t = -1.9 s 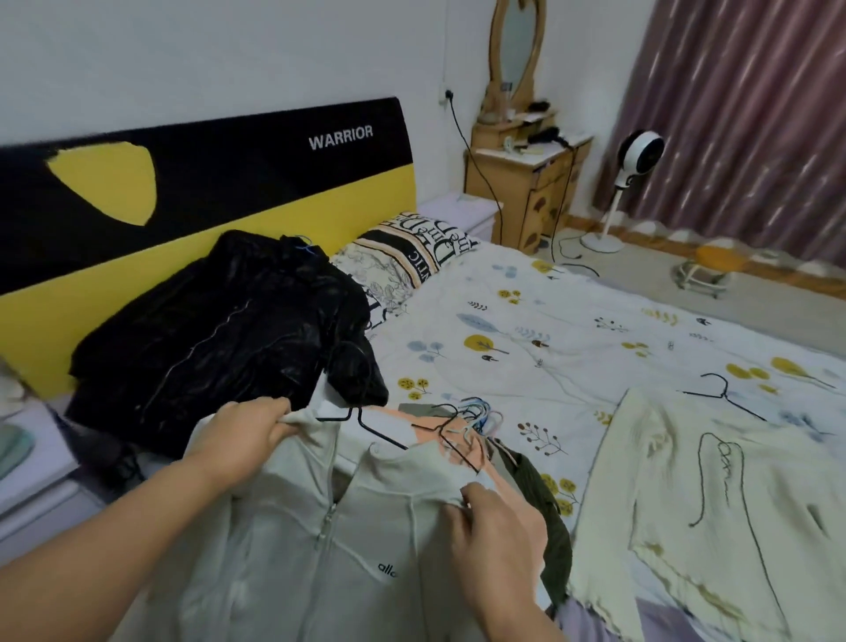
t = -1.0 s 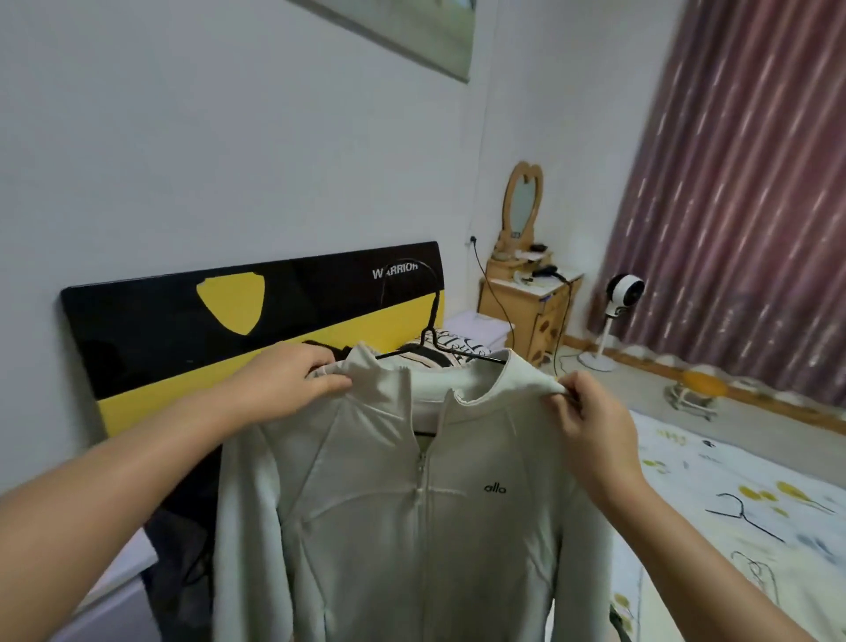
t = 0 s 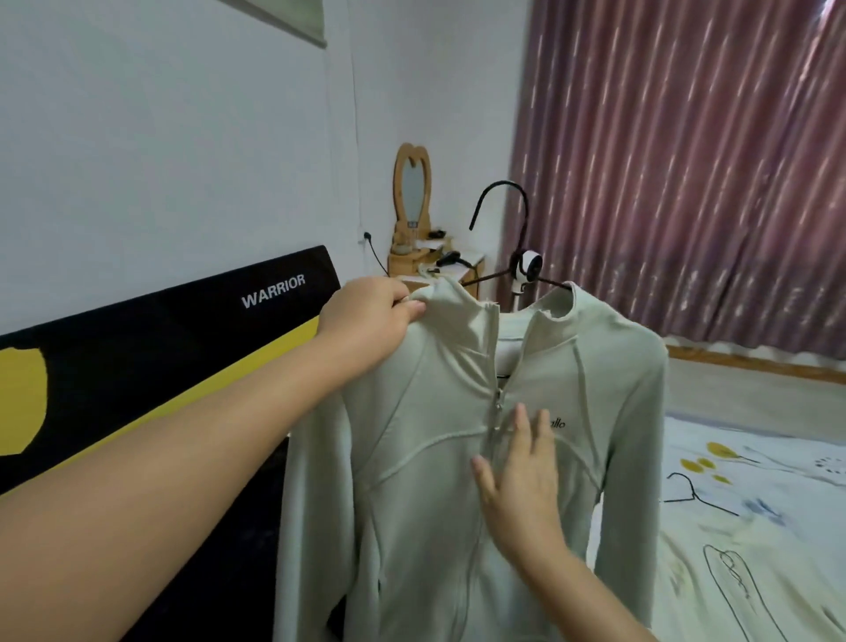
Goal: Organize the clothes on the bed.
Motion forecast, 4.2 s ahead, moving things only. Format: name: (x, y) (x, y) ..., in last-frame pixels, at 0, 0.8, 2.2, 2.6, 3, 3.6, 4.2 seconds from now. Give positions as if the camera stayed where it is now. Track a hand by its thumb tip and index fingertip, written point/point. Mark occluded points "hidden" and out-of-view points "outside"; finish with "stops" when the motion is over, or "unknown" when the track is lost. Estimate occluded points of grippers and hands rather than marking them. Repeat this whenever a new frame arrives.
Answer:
pale green zip jacket on hanger: (469, 483) (468, 447) (577, 491) stops
left hand: (418, 295)/(391, 321) (398, 357)/(390, 371) (431, 572)/(430, 578) outside/(449, 639) (455, 632)/(443, 637) (437, 629)/(424, 619) outside
right hand: (474, 447)/(526, 397) (415, 492)/(452, 469) (441, 600)/(441, 597) outside outside outside outside

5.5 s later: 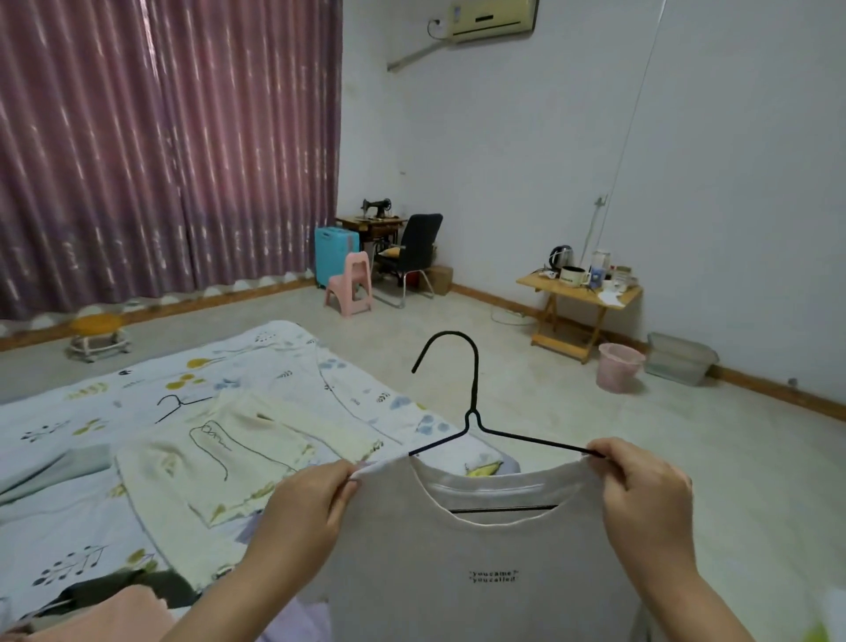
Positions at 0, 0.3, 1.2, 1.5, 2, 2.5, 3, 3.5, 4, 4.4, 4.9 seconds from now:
white small-text T-shirt on hanger: (482, 582) (463, 476) (447, 368) (413, 362) (368, 355) (332, 365) (327, 394) stops
left hand: (357, 478)/(355, 491) (359, 381)/(350, 400) (398, 295)/(391, 310) (367, 297)/(362, 309) (319, 304)/(320, 311) (285, 314)/(281, 317) (317, 361)/(308, 362) (350, 359)/(340, 363) (349, 376)/(328, 378) (306, 468)/(272, 474) outside
right hand: (604, 467)/(584, 455) (539, 359)/(528, 358) (499, 288)/(491, 287) (459, 288)/(452, 288) (406, 289)/(399, 290) (358, 297)/(351, 297) (355, 353)/(348, 352) (377, 349)/(370, 350) (377, 366)/(364, 363) (344, 424)/(323, 417) (251, 530)/(219, 526)

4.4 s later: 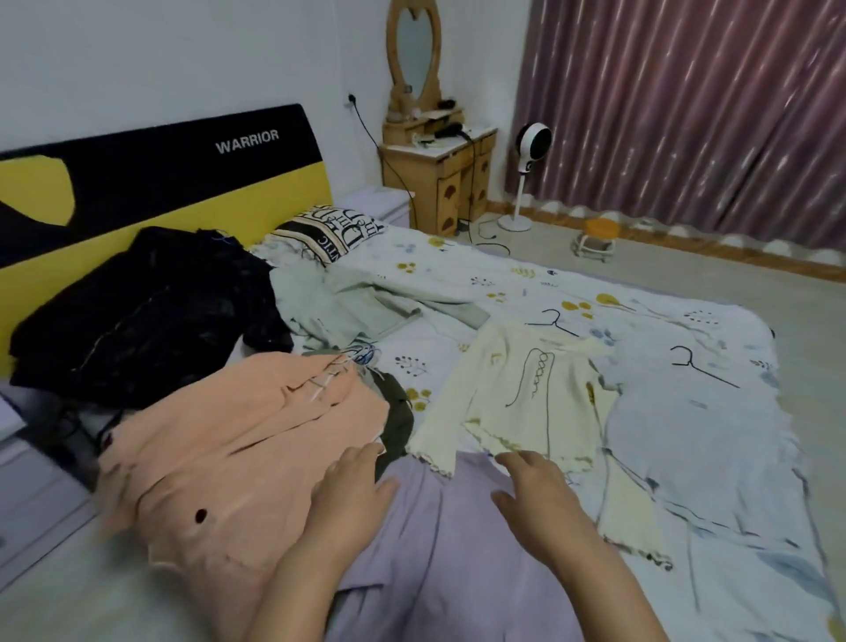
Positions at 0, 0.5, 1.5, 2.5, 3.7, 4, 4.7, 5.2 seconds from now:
peach blazer on hanger: (245, 463) (245, 463) (245, 463) (279, 381) (24, 213) (93, 202) (276, 167) (344, 221)
left hand: (394, 465)/(381, 433) (219, 467)/(210, 440) (289, 348)/(294, 339) (276, 327)/(270, 332) (47, 123)/(14, 143) (102, 103)/(95, 127) (278, 58)/(273, 78) (308, 157)/(306, 173)
right hand: (490, 479)/(492, 443) (321, 451)/(330, 422) (341, 370)/(350, 361) (320, 346)/(316, 351) (137, 183)/(168, 153) (145, 213)/(179, 190) (277, 214)/(311, 200) (318, 248)/(348, 232)

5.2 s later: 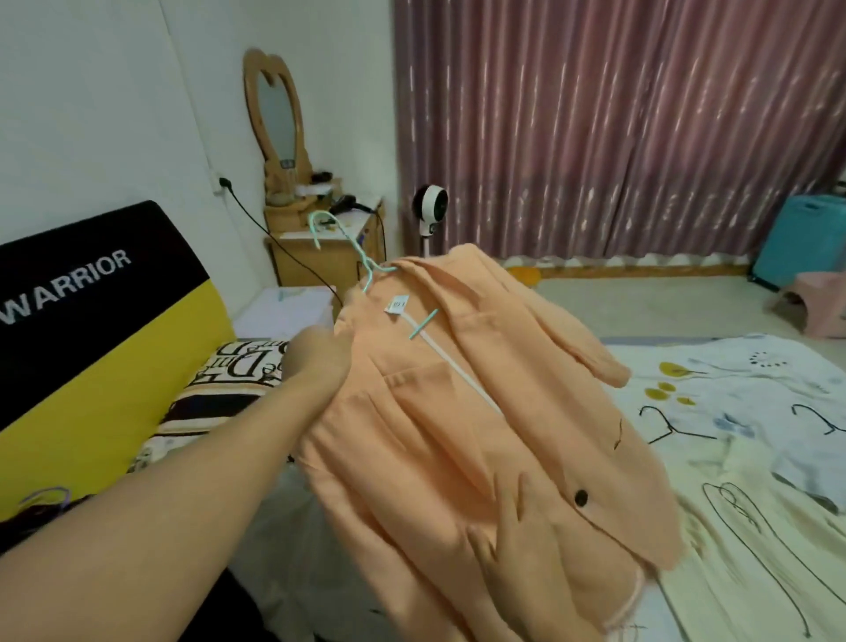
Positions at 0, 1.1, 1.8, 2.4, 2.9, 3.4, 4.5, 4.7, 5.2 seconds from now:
peach blazer on hanger: (496, 443) (437, 558) (405, 505) stops
left hand: (343, 319)/(332, 349) (280, 569)/(283, 547) outside outside outside unknown
right hand: (459, 533)/(508, 463) (370, 623)/(377, 598) outside outside outside unknown

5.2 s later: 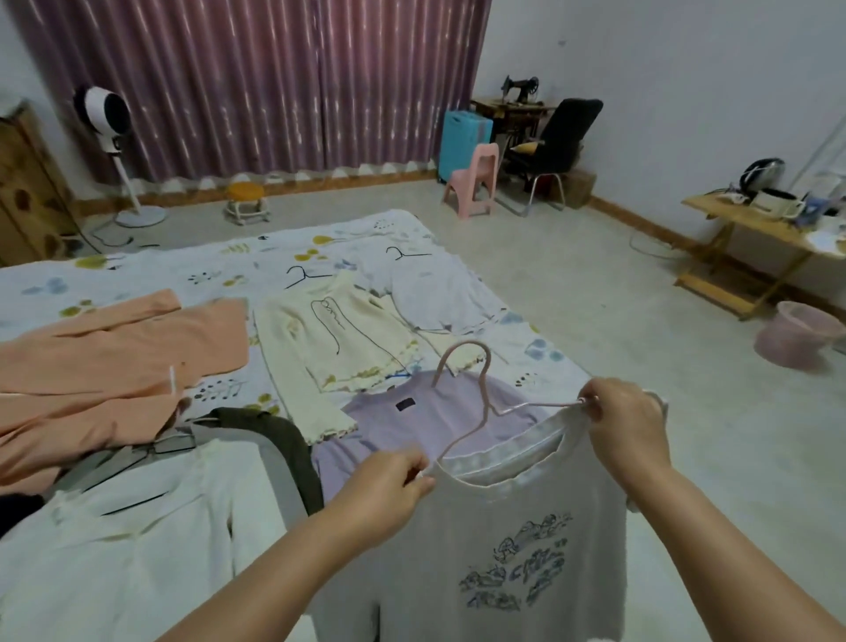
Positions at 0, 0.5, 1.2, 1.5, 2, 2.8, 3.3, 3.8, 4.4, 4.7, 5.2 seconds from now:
white cartoon-print T-shirt on hanger: (509, 556) (446, 438) (428, 463) (403, 436) stops
cream collared knit top on hanger: (132, 563) (132, 563) (132, 563) (132, 563) (132, 563) (132, 563) (153, 627) (135, 593) (118, 572) (68, 553) (278, 517)
left hand: (432, 469)/(410, 487) (384, 380)/(383, 390) (345, 403)/(346, 410) (378, 413)/(365, 412) (363, 418)/(361, 414) (92, 502)/(94, 478) (58, 514)/(48, 504) outside outside outside (33, 395)/outside
right hand: (598, 406)/(585, 403) (483, 337)/(475, 339) (424, 399)/(420, 385) (415, 392)/(413, 376) (408, 402)/(404, 399) (234, 449)/(227, 439) (209, 448)/(218, 445) (176, 437)/(190, 435) (185, 382)/(195, 372) (212, 319)/(204, 302) (403, 262)/(441, 303)

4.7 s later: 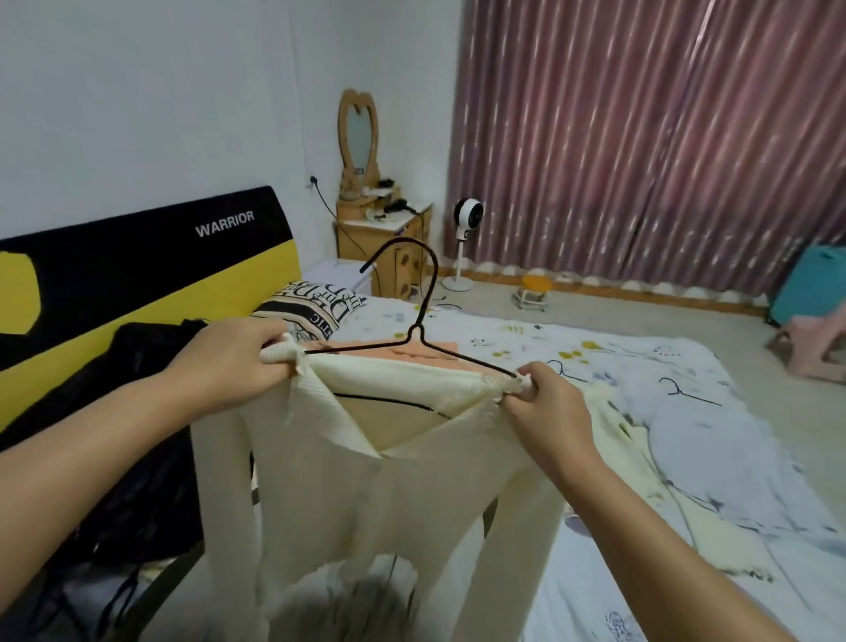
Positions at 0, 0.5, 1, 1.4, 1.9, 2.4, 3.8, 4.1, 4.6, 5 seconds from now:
cream collared knit top on hanger: (377, 490) (493, 567) (764, 557) (800, 478) (690, 425) (610, 398) (591, 445) stops
left hand: (296, 356)/(276, 363) (423, 397)/(405, 391) (673, 382)/(635, 396) (710, 352)/(677, 363) (623, 328)/(615, 341) (567, 333)/(557, 339) (620, 424)/(607, 413) (641, 467)/(616, 443) (531, 537)/(503, 504) (410, 515)/(395, 493)
right hand: (510, 392)/(511, 379) (692, 418)/(725, 476) outside outside (805, 355)/(803, 361) (689, 350)/(684, 353) (681, 442)/(663, 430) (701, 480)/(686, 455) (624, 544)/(608, 501) (501, 507)/(499, 476)

